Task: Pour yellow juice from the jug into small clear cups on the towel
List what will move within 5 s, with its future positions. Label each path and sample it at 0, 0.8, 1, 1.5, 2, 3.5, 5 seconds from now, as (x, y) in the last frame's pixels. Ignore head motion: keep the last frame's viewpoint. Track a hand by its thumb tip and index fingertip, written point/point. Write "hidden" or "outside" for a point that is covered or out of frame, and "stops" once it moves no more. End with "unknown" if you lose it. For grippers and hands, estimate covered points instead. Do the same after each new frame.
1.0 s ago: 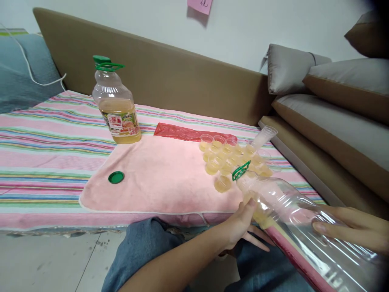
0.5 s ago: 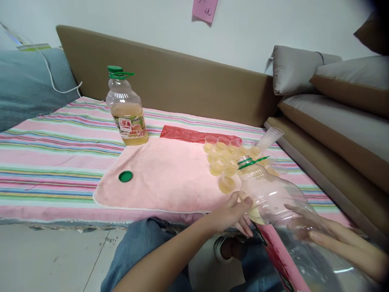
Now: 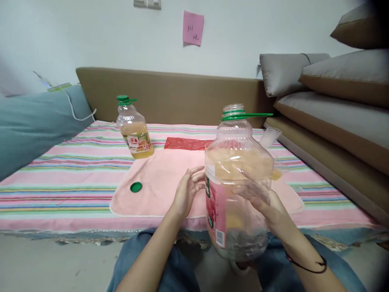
large clear jug with pink label: (238, 191) (155, 151) (146, 153) (142, 152) (139, 145) stops
small clear cup of juice: (227, 187) (227, 187) (227, 187) (227, 187) (227, 187) (280, 183) (287, 179)
left hand: (191, 168)/(204, 169) (139, 172)/(142, 168) (134, 174)/(136, 168) (141, 169)/(132, 170) (181, 166)/(172, 160) (240, 196)/(240, 191) (240, 202)/(243, 197)
right hand: (248, 195)/(242, 172) (152, 161)/(167, 146) (145, 162)/(158, 146) (143, 164)/(154, 143) (252, 169)/(249, 163) (280, 182)/(286, 177) (295, 185)/(306, 177)

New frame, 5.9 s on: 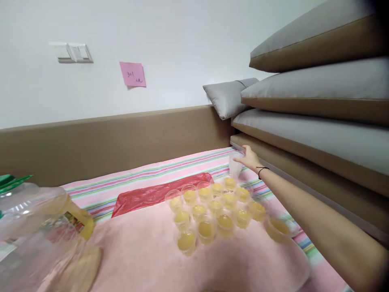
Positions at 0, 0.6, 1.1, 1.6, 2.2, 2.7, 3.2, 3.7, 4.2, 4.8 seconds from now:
small clear plastic cup: hidden (236, 161) (228, 191) (216, 283) (216, 287) (221, 280) (177, 267) (204, 282) (218, 271) (218, 271)
empty clear plastic cup: hidden (238, 150) (234, 185) outside outside (244, 274) (235, 279) outside (317, 243) (307, 209)
right hand: (233, 159)/(241, 146) (237, 144)/(248, 131) (239, 198)/(243, 166) outside/(239, 246) outside/(236, 245) (267, 276)/(270, 216) (226, 291)/(237, 239) outside/(233, 261) (341, 246)/(360, 213) (304, 207)/(318, 192)

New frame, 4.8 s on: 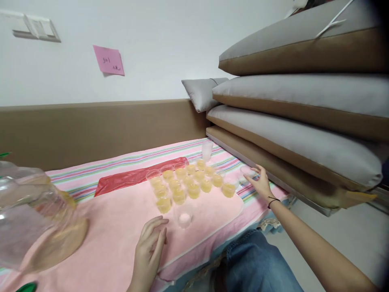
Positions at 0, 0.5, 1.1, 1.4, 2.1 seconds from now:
large clear jug with pink label: (36, 223) (36, 223) (36, 223) (30, 239) (72, 201)
left hand: (164, 232)/(166, 244) (150, 230)/(159, 228) outside/(33, 271) outside outside/(2, 273)
right hand: (245, 175)/(255, 165) (249, 172)/(253, 159) (94, 224)/(91, 224) (21, 274)/(50, 218) (57, 220)/(82, 185)

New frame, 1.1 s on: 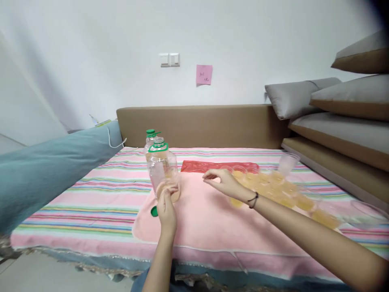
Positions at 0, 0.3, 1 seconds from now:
large clear jug with pink label: (163, 172) (165, 176) (193, 161)
left hand: (167, 190)/(176, 192) (142, 203)/(138, 194) (161, 191)/(162, 186)
right hand: (206, 180)/(204, 180) (165, 192)/(172, 169) (195, 169)/(199, 153)

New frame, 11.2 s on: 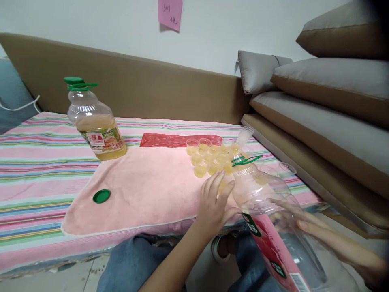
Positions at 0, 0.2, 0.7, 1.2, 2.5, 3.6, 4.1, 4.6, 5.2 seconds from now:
large clear jug with pink label: (286, 231) (272, 228) (200, 178) (149, 160) (116, 153) (110, 147) stops
small clear plastic cup: (226, 185) (220, 185) (220, 186) (220, 188) (220, 188) (224, 183) (243, 175) (256, 174) (256, 175)
left hand: (244, 212)/(235, 183) (231, 211)/(228, 191) (197, 220)/(174, 164) (160, 183)/(139, 154) (118, 170)/(106, 150) (220, 188)/(211, 176) (242, 184)/(233, 170) (261, 179)/(248, 167) (255, 183)/(253, 171)
right hand: (293, 219)/(271, 199) (291, 223)/(266, 196) (220, 205)/(220, 163) (221, 178)/(225, 151) (245, 179)/(241, 176) (223, 188)/(224, 177) (240, 179)/(243, 170) (256, 177)/(257, 171) (258, 180)/(258, 175)

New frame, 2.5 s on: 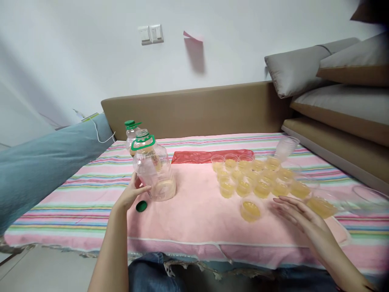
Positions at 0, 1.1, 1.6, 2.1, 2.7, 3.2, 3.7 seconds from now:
small clear plastic cup: (250, 210) (254, 206) (281, 199) (304, 200) stops
left hand: (153, 185)/(147, 168) (248, 212)/(238, 197) (280, 211)/(266, 191) (312, 208)/(291, 189) (304, 212)/(299, 194) (303, 211)/(298, 192) (303, 209)/(292, 191)
right hand: (284, 205)/(280, 199) (253, 213)/(255, 198) (277, 204)/(284, 192) (304, 204)/(309, 195) (309, 208)/(310, 201) stops

